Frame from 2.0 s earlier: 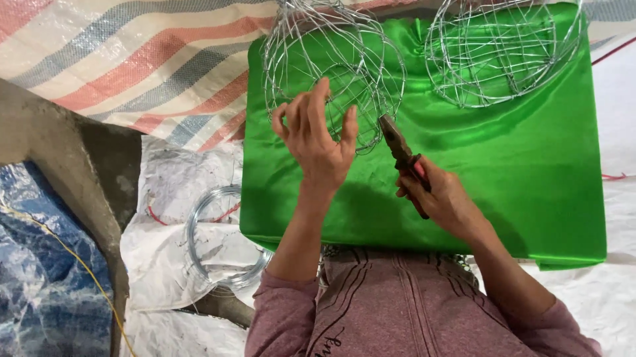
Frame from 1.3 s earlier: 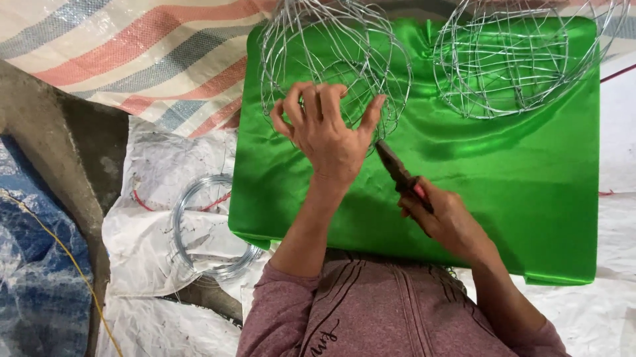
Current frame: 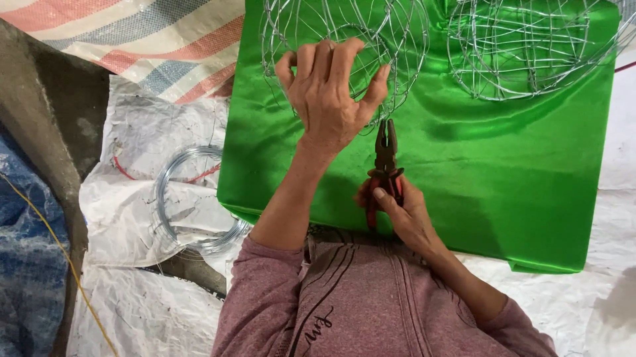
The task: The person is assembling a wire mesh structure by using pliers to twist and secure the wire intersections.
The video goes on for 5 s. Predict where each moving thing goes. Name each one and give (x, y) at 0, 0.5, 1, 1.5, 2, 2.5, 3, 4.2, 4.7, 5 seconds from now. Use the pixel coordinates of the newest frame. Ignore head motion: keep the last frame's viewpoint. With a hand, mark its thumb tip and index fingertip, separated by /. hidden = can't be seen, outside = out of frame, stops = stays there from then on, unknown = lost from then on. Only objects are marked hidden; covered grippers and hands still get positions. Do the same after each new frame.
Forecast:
red and black pliers: (385, 173) (375, 178) (372, 169) (373, 166) (380, 181) (388, 172) (386, 161) (389, 146) (403, 164) (404, 143)
right hand: (376, 188)/(370, 176) (367, 194)/(356, 180) (363, 183)/(355, 174) (362, 178)/(361, 179) (374, 197)/(365, 190) (381, 186)/(372, 173) (376, 172)/(372, 169) (378, 157)/(371, 153) (393, 179)/(383, 166) (393, 158)/(380, 147)

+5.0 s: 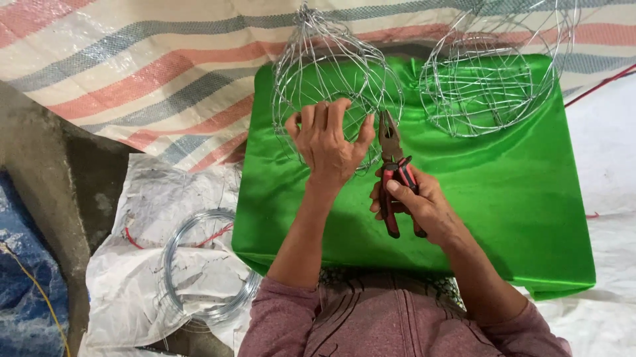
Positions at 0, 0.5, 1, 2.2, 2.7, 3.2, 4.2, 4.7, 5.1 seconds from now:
red and black pliers: (396, 169) (390, 162) (393, 158) (421, 182) (413, 156) (392, 157) (390, 153) (406, 142) (403, 141)
wire cage with gathered top: (336, 94) (333, 92) (331, 90) (322, 90) (324, 110) (318, 113) stops
left hand: (372, 115)/(351, 107) (370, 118)/(349, 107) (366, 117)/(349, 106) (339, 128)/(325, 111) (329, 134)/(318, 124) (334, 140)/(312, 134) (329, 142)/(312, 136) stops
right hand: (389, 182)/(377, 175) (384, 175)/(371, 168) (385, 171)/(378, 171) (408, 205)/(412, 210) (421, 177)/(421, 165) (402, 174)/(404, 166) (400, 168)/(406, 163) (428, 153)/(426, 143) (423, 144)/(422, 127)

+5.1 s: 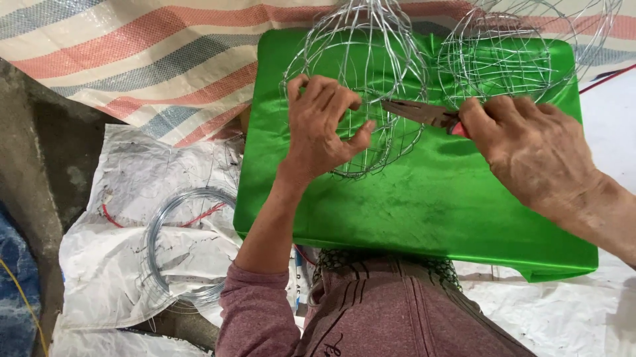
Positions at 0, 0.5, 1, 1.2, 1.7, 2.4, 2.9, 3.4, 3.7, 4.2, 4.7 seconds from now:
red and black pliers: (447, 119) (444, 135) (442, 124) (443, 123) (440, 137) (431, 127) (434, 127) (427, 179) (431, 185) (415, 196) (412, 192)
wire cage with gathered top: (358, 86) (355, 87) (354, 87) (357, 89) (359, 88) (357, 86) (361, 81) (373, 78) (377, 80) (371, 87) (369, 92)
left hand: (371, 121)/(352, 111) (370, 118)/(350, 111) (368, 117)/(351, 110) (368, 117)/(351, 111) (368, 115)/(351, 110) (362, 114)/(346, 108) (362, 113)/(349, 108) (369, 113)/(351, 100) (368, 108)/(358, 96) (387, 110)/(354, 107) (386, 109)/(354, 108)
right hand: (470, 124)/(472, 105) (457, 156)/(457, 141) (456, 135)/(468, 132) (462, 130)/(470, 115) (453, 147)/(454, 136) (439, 134)/(452, 129) (441, 129)/(453, 118) (418, 202)/(418, 207) (422, 198)/(414, 204) (406, 210)/(398, 216) (404, 205)/(389, 207)

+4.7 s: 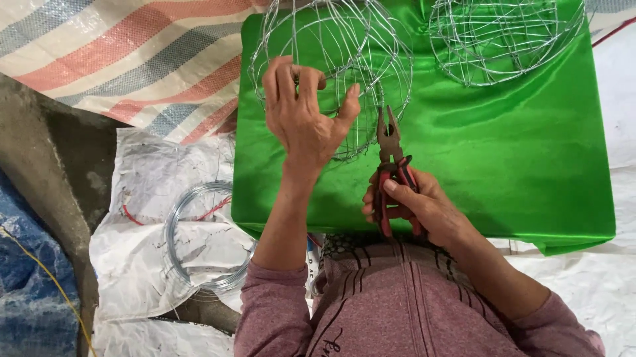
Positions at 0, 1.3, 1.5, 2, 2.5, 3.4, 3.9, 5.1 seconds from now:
red and black pliers: (395, 169) (415, 131) (415, 127) (412, 124) (419, 123) (456, 116) (458, 110) (450, 104)
wire cage with gathered top: (333, 67) (343, 58) (344, 57) (341, 55) stops
left hand: (352, 83)/(321, 86) (363, 90)/(331, 93) (364, 89)/(331, 93) (364, 84)/(333, 90) (364, 77)/(334, 87) (362, 82)/(333, 89) (358, 82)/(332, 89) (359, 86)/(332, 93)
right hand: (386, 183)/(373, 186) (407, 140)/(394, 150) (406, 138)/(396, 148) (398, 133)/(396, 148) (403, 134)/(403, 152) (456, 131)/(446, 124) (459, 124)/(451, 126) (448, 121)/(436, 107)

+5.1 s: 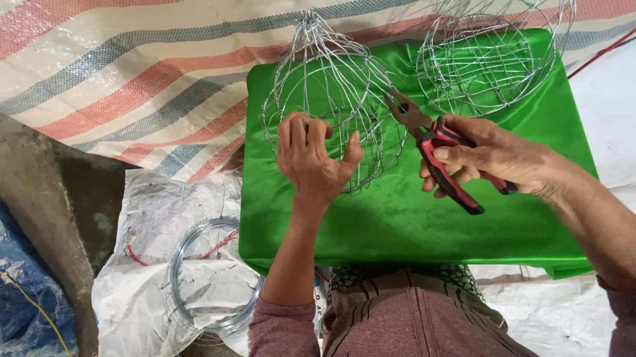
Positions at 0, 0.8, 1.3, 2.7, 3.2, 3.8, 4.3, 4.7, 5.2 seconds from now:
red and black pliers: (437, 142) (436, 140) (437, 136) (433, 129) (472, 178) (483, 207) (461, 206) (445, 199) (422, 205)
wire cage with gathered top: (333, 104) (334, 105) (333, 105) (330, 108) (339, 111) (350, 101) (350, 107) (352, 112) (342, 109)
left hand: (352, 131)/(329, 137) (350, 134)/(329, 139) (349, 133)/(328, 140) (348, 134)/(325, 140) (347, 133)/(324, 140) (309, 119)/(291, 118) (323, 124)/(304, 95) (369, 127)/(320, 84) (379, 123)/(329, 79)
right hand: (437, 157)/(426, 145) (432, 159)/(436, 170) (438, 150)/(436, 162) (434, 144)/(442, 154) (469, 193)/(459, 200) (476, 220)/(470, 227) (456, 219)/(455, 217) (442, 217)/(445, 209) (424, 226)/(421, 218)

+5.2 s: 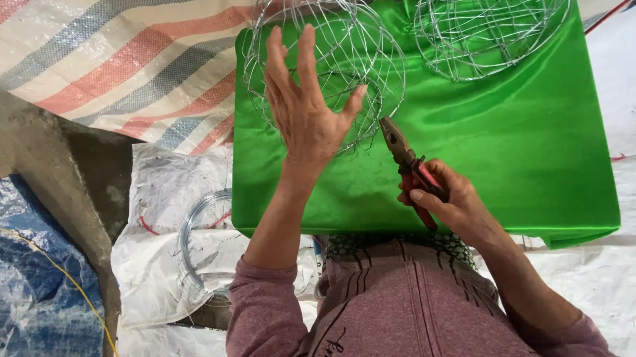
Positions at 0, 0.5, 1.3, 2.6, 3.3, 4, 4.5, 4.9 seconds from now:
red and black pliers: (412, 171) (409, 171) (410, 166) (398, 147) (411, 159) (418, 147) (410, 143) (407, 135)
wire cage with gathered top: (324, 67) (321, 70) (316, 64) (312, 66) (314, 66) (318, 61) (317, 61) (312, 59)
left hand: (365, 82)/(307, 32) (365, 80)/(312, 35) (361, 65)/(305, 15) (354, 72)/(309, 27) (354, 74)/(308, 29) (353, 80)/(313, 32) stops
right hand: (414, 192)/(412, 184) (412, 191)/(410, 180) (412, 186)/(407, 181) (391, 162)/(392, 159) (406, 175)/(402, 171) (415, 158)/(409, 156) (407, 159)/(401, 155) (403, 148)/(403, 147)

